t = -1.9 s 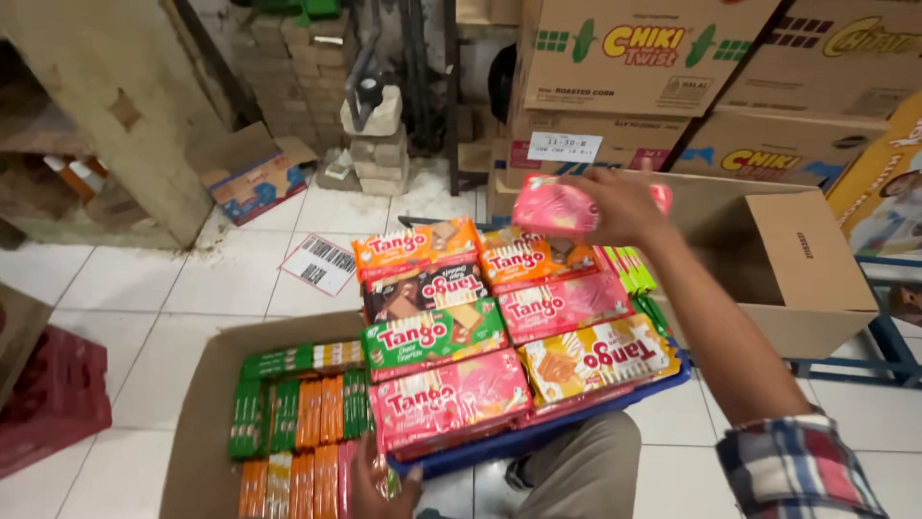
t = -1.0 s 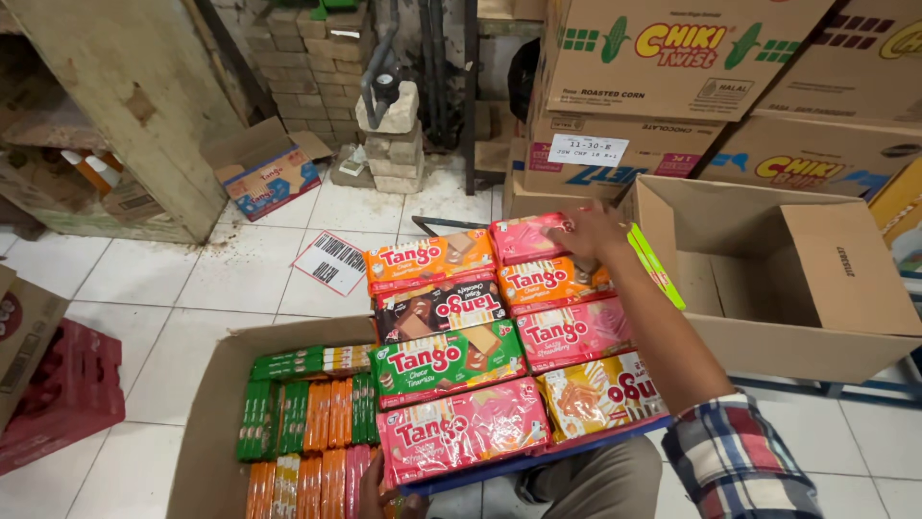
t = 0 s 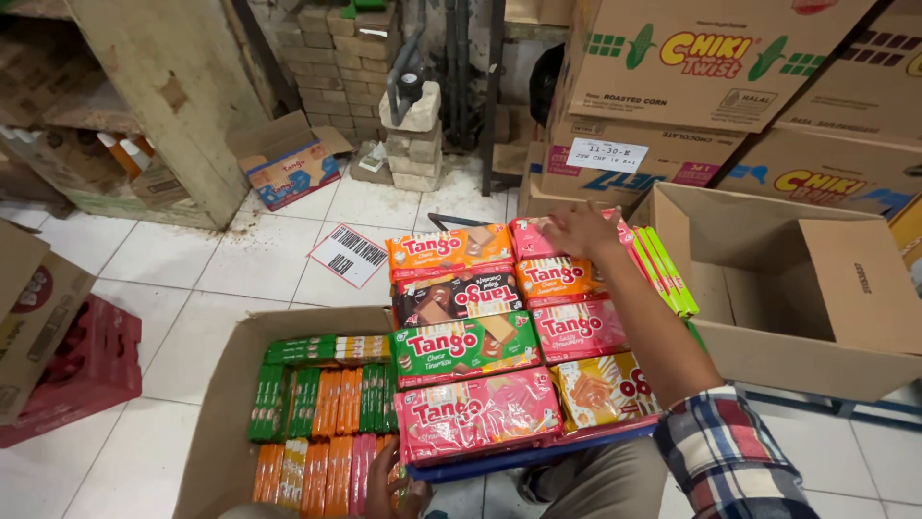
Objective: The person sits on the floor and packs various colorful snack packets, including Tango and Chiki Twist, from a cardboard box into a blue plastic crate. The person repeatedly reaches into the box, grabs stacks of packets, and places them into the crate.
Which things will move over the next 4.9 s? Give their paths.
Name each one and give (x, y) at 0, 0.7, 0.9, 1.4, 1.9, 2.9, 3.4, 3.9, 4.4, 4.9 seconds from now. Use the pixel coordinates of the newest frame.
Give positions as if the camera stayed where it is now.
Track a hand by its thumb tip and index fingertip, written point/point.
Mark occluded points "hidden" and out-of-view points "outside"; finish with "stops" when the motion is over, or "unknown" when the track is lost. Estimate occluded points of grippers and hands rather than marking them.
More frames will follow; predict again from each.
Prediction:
green Tango wafer stack: (268, 402) (268, 402) (268, 402) (268, 402) (268, 402) (268, 402) (268, 402) (279, 390) (289, 425) (372, 505)
left hand: (421, 481)/(393, 444) (413, 496)/(388, 458) (422, 489)/(396, 453) (416, 488)/(397, 454) (425, 481)/(400, 451) (376, 454)/(376, 433) (289, 440)/(268, 431) (303, 414)/(271, 412) (293, 430)/(293, 440) outside/(350, 513)
right hand: (539, 229)/(549, 217) (521, 228)/(541, 225) (524, 233)/(545, 232) (511, 228)/(544, 248) (516, 227)/(541, 239) outside outside outside outside/(391, 509) outside/(402, 501)

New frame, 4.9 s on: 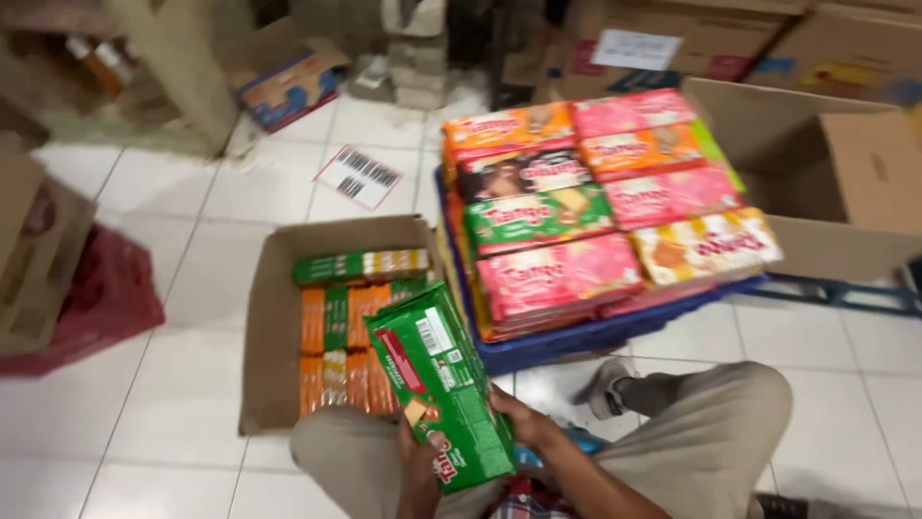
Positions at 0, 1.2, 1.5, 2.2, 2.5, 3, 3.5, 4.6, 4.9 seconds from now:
green Tango wafer stack: (439, 386) (689, 143) (683, 147) (705, 146) stops
yellow and white Tango wafer pack: (430, 308) (430, 308) (430, 308) (430, 308) (430, 308) (430, 308) (430, 308) (421, 309) (405, 319)
left hand: (443, 440)/(415, 398) (530, 377)/(530, 361) (527, 385)/(530, 369) (560, 377)/(559, 362) (459, 380)/(465, 382) (439, 423)/(443, 416) (424, 435)/(418, 436) (430, 332)/(428, 314) (414, 345)/(416, 337)
right hand: (491, 405)/(462, 385) (675, 175)/(686, 141) (676, 171)/(680, 145) (638, 242)/(633, 234) (495, 399)/(493, 402) (452, 435)/(447, 400) (462, 452)/(461, 426) (474, 452)/(488, 444) (463, 443)/(477, 436)

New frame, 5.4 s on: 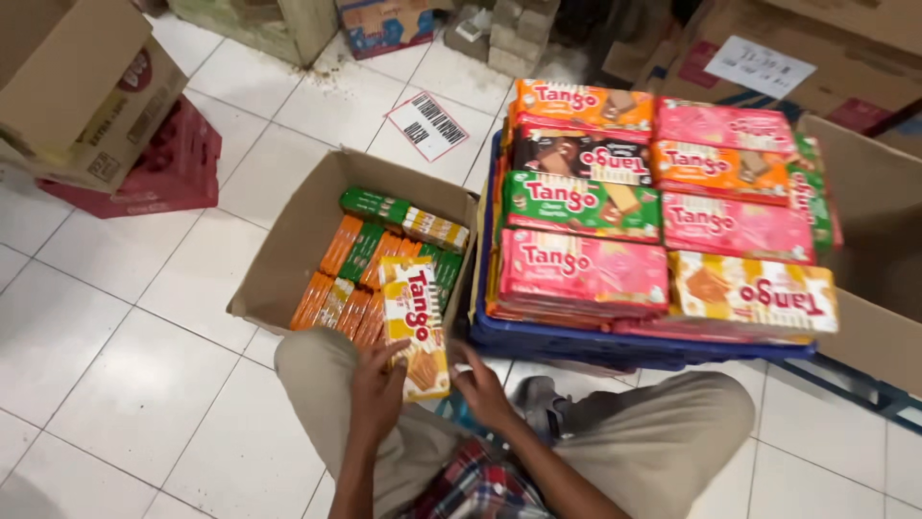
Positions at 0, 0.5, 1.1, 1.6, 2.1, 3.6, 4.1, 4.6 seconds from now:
yellow and white Tango wafer pack: (413, 327) (567, 353) (841, 363) (826, 172) (792, 184) hidden hidden (813, 173)
yellow and white Tango wafer stack: (435, 228) (435, 228) (435, 228) (435, 228) (435, 228) (424, 196) (428, 198) (388, 176)
left hand: (405, 364)/(413, 345) (560, 464)/(534, 398) (531, 425)/(534, 389) unknown
right hand: (457, 379)/(452, 357) (551, 412)/(592, 345) (808, 387)/(862, 363) (781, 203)/(824, 181) (762, 209)/(784, 192) unknown

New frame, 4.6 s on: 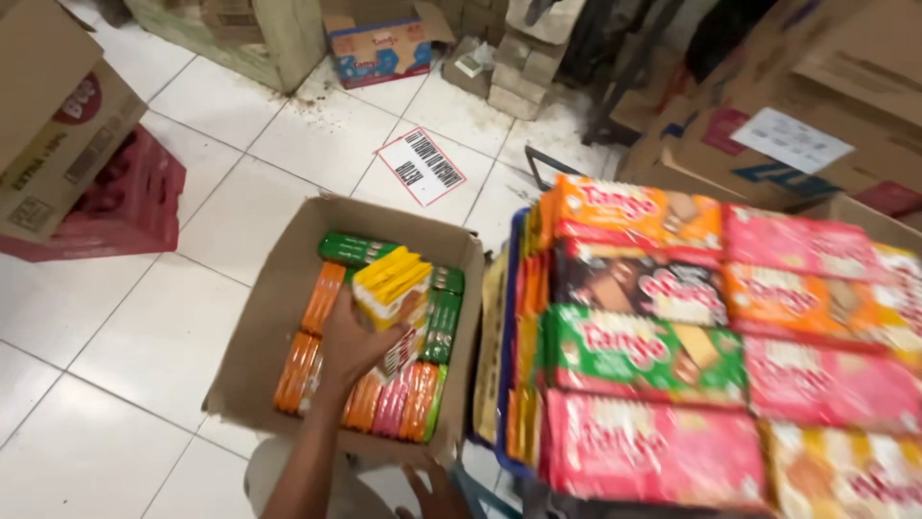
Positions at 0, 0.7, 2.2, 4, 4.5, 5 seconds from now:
yellow and white Tango wafer stack: (393, 303) outside (615, 222) hidden hidden (616, 233)
green Tango wafer stack: (357, 251) (357, 251) (357, 251) (364, 249) (360, 259) (377, 261)
left hand: (414, 324)/(378, 305) outside/(508, 468) (483, 513)/(471, 481) (363, 268)/(371, 247) (386, 253)/(390, 248) (381, 282)/(358, 249)
right hand: (402, 514)/(410, 466) outside (573, 226)/(626, 177) unknown

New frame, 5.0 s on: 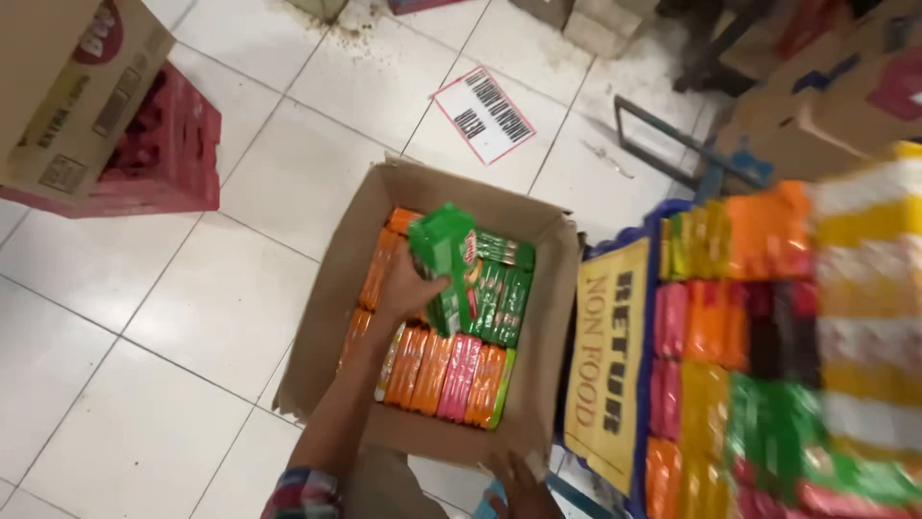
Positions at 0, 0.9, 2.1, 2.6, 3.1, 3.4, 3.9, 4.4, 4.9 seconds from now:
green Tango wafer stack: (447, 265) outside outside outside stops
left hand: (454, 295)/(426, 251) outside outside/(580, 509) (529, 484)/(507, 456) (491, 461)/(479, 454) (481, 433)/(465, 429) (455, 419)/(451, 421) (470, 426)/(459, 424) (491, 385)/(485, 379)
right hand: (483, 500)/(488, 460) outside outside outside outside outside outside outside outside

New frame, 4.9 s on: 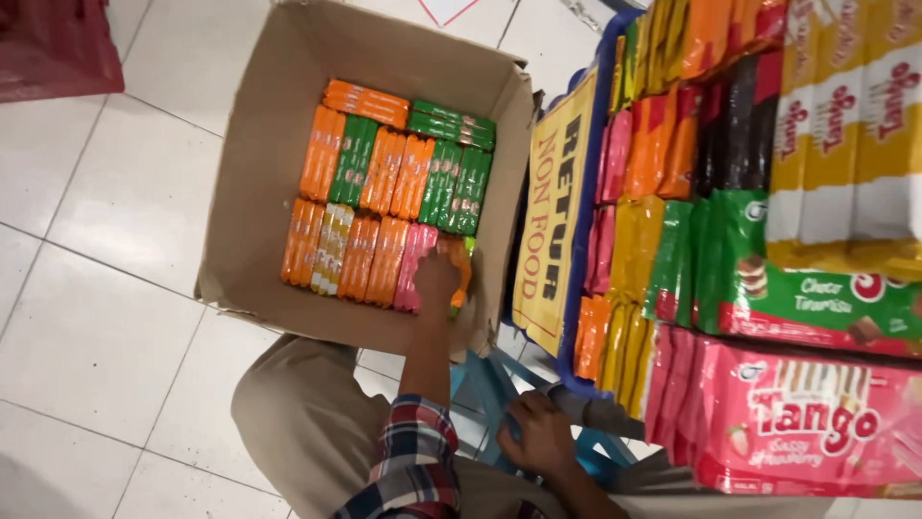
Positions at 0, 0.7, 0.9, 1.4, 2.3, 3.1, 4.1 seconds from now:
orange Tango wafer stack: (452, 270) (452, 265) (450, 270) (406, 336) outside outside outside
left hand: (449, 265)/(443, 259) (481, 261)/(445, 238) (472, 265)/(443, 245) (417, 405)/(353, 376) (555, 455)/(517, 401) (524, 419)/(509, 362) (455, 340)/(442, 321)
right hand: (503, 429)/(508, 419) (504, 432)/(512, 421) (496, 424)/(501, 404) (477, 407)/(475, 374) outside outside (501, 448)/(494, 445)

